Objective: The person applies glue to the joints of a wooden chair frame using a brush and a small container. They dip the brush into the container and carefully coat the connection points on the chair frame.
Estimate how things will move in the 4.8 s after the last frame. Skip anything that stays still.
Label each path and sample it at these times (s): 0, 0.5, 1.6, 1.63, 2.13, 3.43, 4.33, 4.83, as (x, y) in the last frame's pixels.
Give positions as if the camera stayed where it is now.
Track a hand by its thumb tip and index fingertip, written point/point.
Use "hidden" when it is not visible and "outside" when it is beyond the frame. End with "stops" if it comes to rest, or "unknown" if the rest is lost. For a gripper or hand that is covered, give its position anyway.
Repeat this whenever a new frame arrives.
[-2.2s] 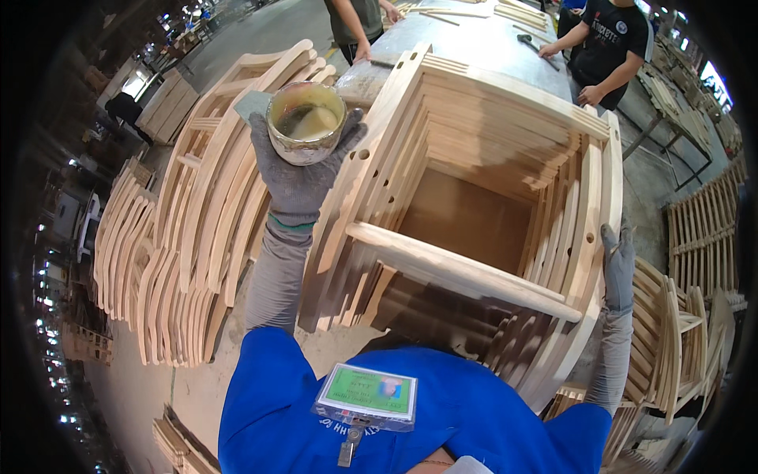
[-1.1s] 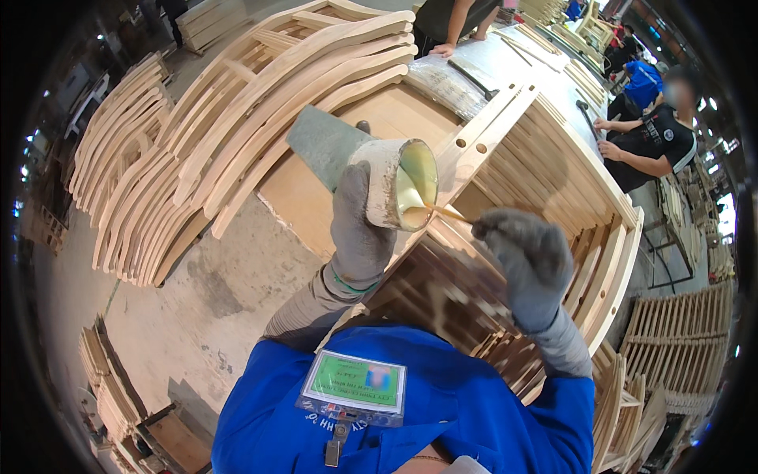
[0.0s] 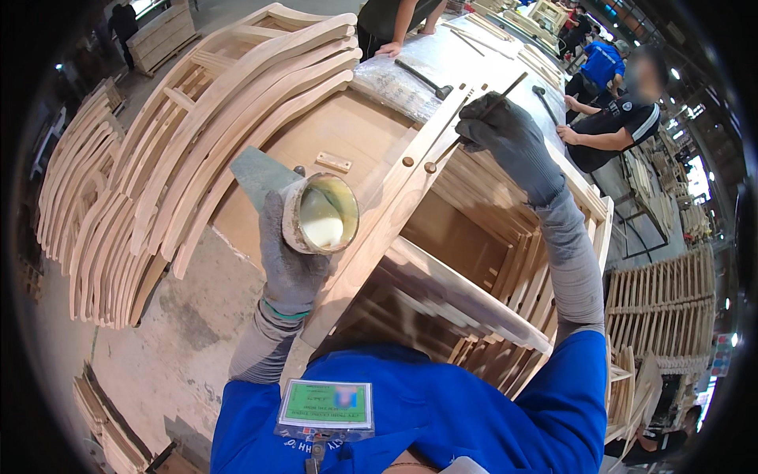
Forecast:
small round glue cup: (320, 214) (305, 212) (386, 253) (391, 254) (471, 283) (474, 279) (521, 271) (524, 256)
thin wooden glue brush: (480, 118) (465, 123) (512, 347) (507, 340) (548, 331) (625, 313) (562, 363) (569, 313)
flat gray-green scraper: (263, 178) (245, 175) (298, 224) (301, 223) (431, 226) (455, 224) (478, 220) (485, 202)
left hand: (277, 209)/(293, 177) (255, 204)/(284, 172) (416, 277)/(357, 222) (416, 277)/(357, 222) (468, 300)/(460, 243) (457, 251)/(476, 240) (504, 274)/(500, 229) (499, 236)/(510, 214)
right hand: (467, 123)/(463, 121) (442, 130)/(450, 135) (510, 354)/(514, 341) (515, 363)/(518, 352) (565, 336)/(567, 329) (624, 304)/(621, 306) (560, 379)/(570, 376) (581, 325)/(584, 317)

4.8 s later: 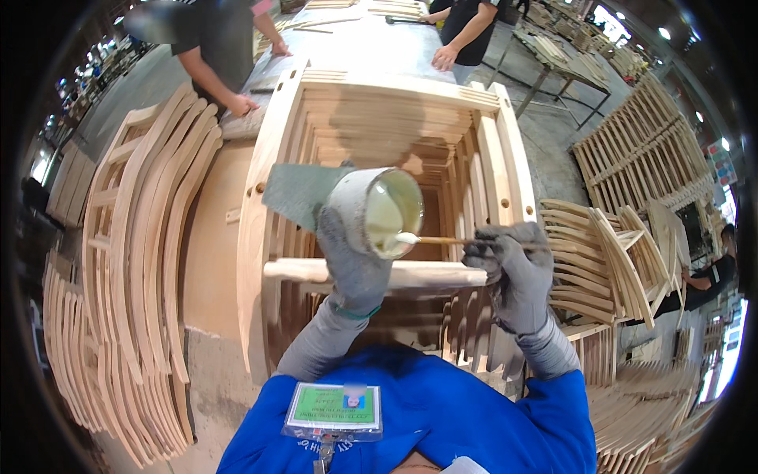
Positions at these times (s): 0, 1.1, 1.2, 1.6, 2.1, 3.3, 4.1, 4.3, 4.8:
small round glue cup: (379, 213) (363, 211) (363, 210) (358, 208) (259, 235) (184, 288) (195, 241) (189, 243) (190, 244)
thin wooden glue brush: (474, 242) (532, 69) (526, 69) (525, 71) (540, 85) (279, 302) (311, 22) (310, 29) (297, 35)
flat gray-green scraper: (298, 192) (306, 182) (306, 181) (296, 182) (198, 228) (130, 315) (152, 248) stops
left hand: (322, 217)/(345, 180) (323, 200)/(343, 179) (325, 202)/(343, 180) (308, 203)/(338, 178) (296, 246)/(233, 213) (197, 307)/(150, 277) (162, 255)/(181, 223) stops
right hand: (498, 247)/(498, 235) (522, 61)/(529, 70) (515, 64)/(524, 73) (515, 69)/(524, 75) (527, 92)/(527, 89) (298, 320)/(290, 303) (297, 20)/(306, 25) (297, 23)/(305, 28) (284, 38)/(294, 39)

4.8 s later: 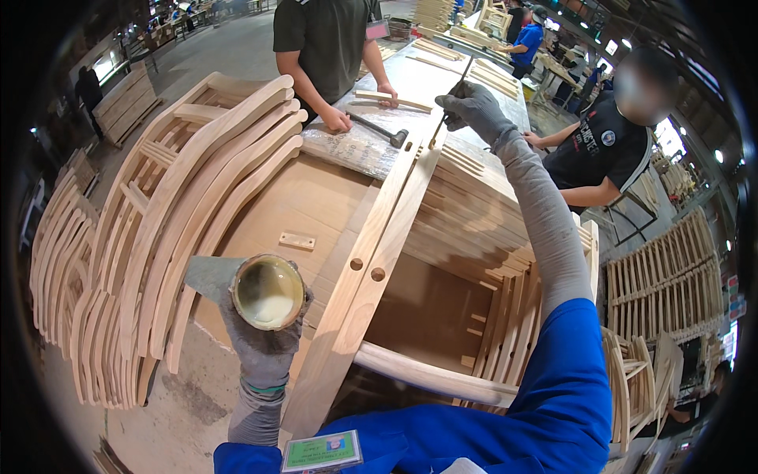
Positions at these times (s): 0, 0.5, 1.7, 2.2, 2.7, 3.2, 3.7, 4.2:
small round glue cup: (268, 292) (260, 297) (130, 419) (95, 373) (84, 315) (91, 316) (90, 323) (88, 323)
thin wooden glue brush: (452, 101) (453, 101) (157, 450) (116, 417) (100, 319) (118, 219) (122, 221) (122, 227)
flat gray-green scraper: (211, 276) (201, 286) (99, 406) (86, 392) (68, 325) (72, 324) (71, 331) (69, 332)
left hand: (224, 292)/(255, 263) (216, 299)/(245, 266) (153, 433)/(107, 411) (113, 381)/(85, 388) (100, 326)/(72, 322) (105, 326)/(79, 321) (104, 329)/(77, 325) (97, 330)/(75, 325)
right hand: (440, 98)/(446, 103) (440, 105)/(447, 110) (154, 448)/(148, 441) (120, 421)/(113, 416) (101, 323)/(98, 309) (114, 225)/(120, 220) (117, 233)/(123, 229) (118, 241)/(126, 235)

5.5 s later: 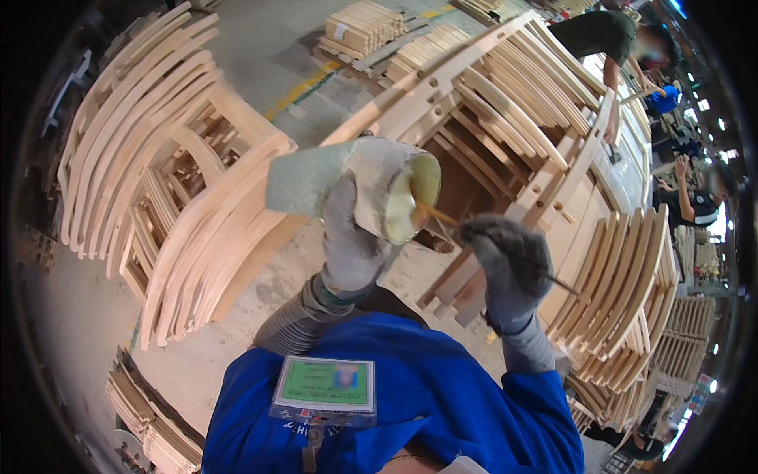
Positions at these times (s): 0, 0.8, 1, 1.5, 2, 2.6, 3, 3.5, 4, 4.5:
small round glue cup: (394, 190) (388, 88) (354, 78) (321, 76) (316, 86) (316, 76) (379, 62) (405, 54) (396, 42) (401, 43)
thin wooden glue brush: (502, 250) (482, 117) (483, 63) (455, 52) (456, 52) (467, 54) (478, 70) (492, 127) (522, 52) (471, 40)
flat gray-green scraper: (303, 181) (324, 69) (297, 61) (268, 64) (261, 77) (261, 66) (314, 42) (323, 39) (337, 23) (342, 25)
left hand: (360, 195)/(377, 155) (361, 91)/(363, 72) (361, 104)/(324, 61) (333, 97)/(294, 62) (327, 98)/(289, 77) (333, 97)/(288, 63) (362, 76)/(346, 47) (342, 46)/(385, 30) (411, 69)/(369, 28) (410, 65)/(375, 28)
right hand: (473, 248)/(486, 233) (505, 124)/(504, 123) (481, 60)/(485, 58) (439, 56)/(447, 58) (439, 61)/(444, 60) (448, 61)/(452, 62) (463, 74)/(471, 64) (484, 142)/(497, 126) (546, 49)/(535, 50) (484, 37)/(485, 38)

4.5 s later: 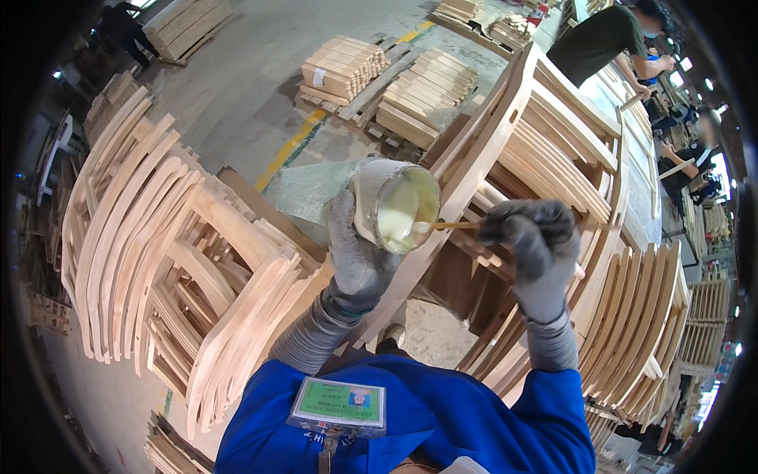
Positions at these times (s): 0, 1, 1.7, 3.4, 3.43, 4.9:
small round glue cup: (397, 206) (443, 268) (391, 218) (339, 228) (340, 227) (578, 372)
thin wooden glue brush: (495, 225) (523, 384) (590, 140) (553, 101) (555, 99) (617, 426)
flat gray-green scraper: (313, 191) (329, 258) (320, 205) (280, 214) (282, 213) (551, 353)
left hand: (413, 239)/(358, 186) (442, 307)/(384, 254) (420, 244)/(359, 196) (296, 221)/(321, 200) (308, 223)/(323, 201) (560, 359)/(587, 343)
right hand: (514, 225)/(514, 215) (513, 391)/(529, 388) (598, 122)/(583, 124) (539, 104)/(535, 101) (542, 103)/(538, 101) (606, 419)/(618, 413)

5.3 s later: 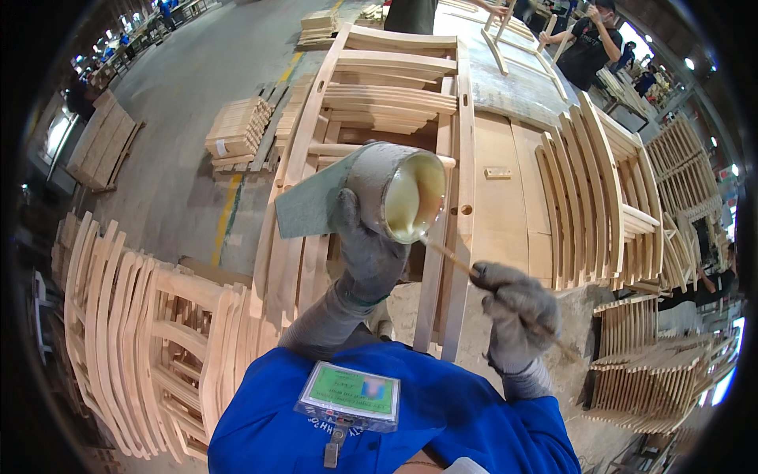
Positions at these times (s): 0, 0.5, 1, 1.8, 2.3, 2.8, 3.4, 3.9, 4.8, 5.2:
small round glue cup: (398, 192) (402, 170) (379, 161) (366, 175) (361, 171) (361, 172) (356, 166) (345, 164) hidden hidden
thin wooden glue brush: (497, 296) (460, 250) (507, 91) (483, 66) (475, 68) (474, 72) (476, 111) (488, 123) (599, 397) (603, 409)
flat gray-green scraper: (310, 204) (321, 180) (323, 163) (312, 177) (308, 173) (306, 175) (300, 172) (290, 162) hidden hidden
left hand: (334, 198)/(380, 166) (349, 173)/(384, 152) (385, 179)/(350, 157) (334, 183)/(332, 170) (326, 180)/(341, 167) (333, 185)/(336, 170) (374, 187)/(333, 158) (350, 170)/(334, 146) (469, 252)/(497, 218) (563, 292)/(579, 264)
right hand: (483, 306)/(493, 292) (447, 265)/(461, 254) (509, 79)/(506, 84) (469, 68)/(477, 75) (460, 71)/(473, 72) (462, 74)/(472, 74) (468, 111)/(468, 105) (480, 125)/(475, 119) (601, 390)/(605, 380) (610, 399)/(615, 388)

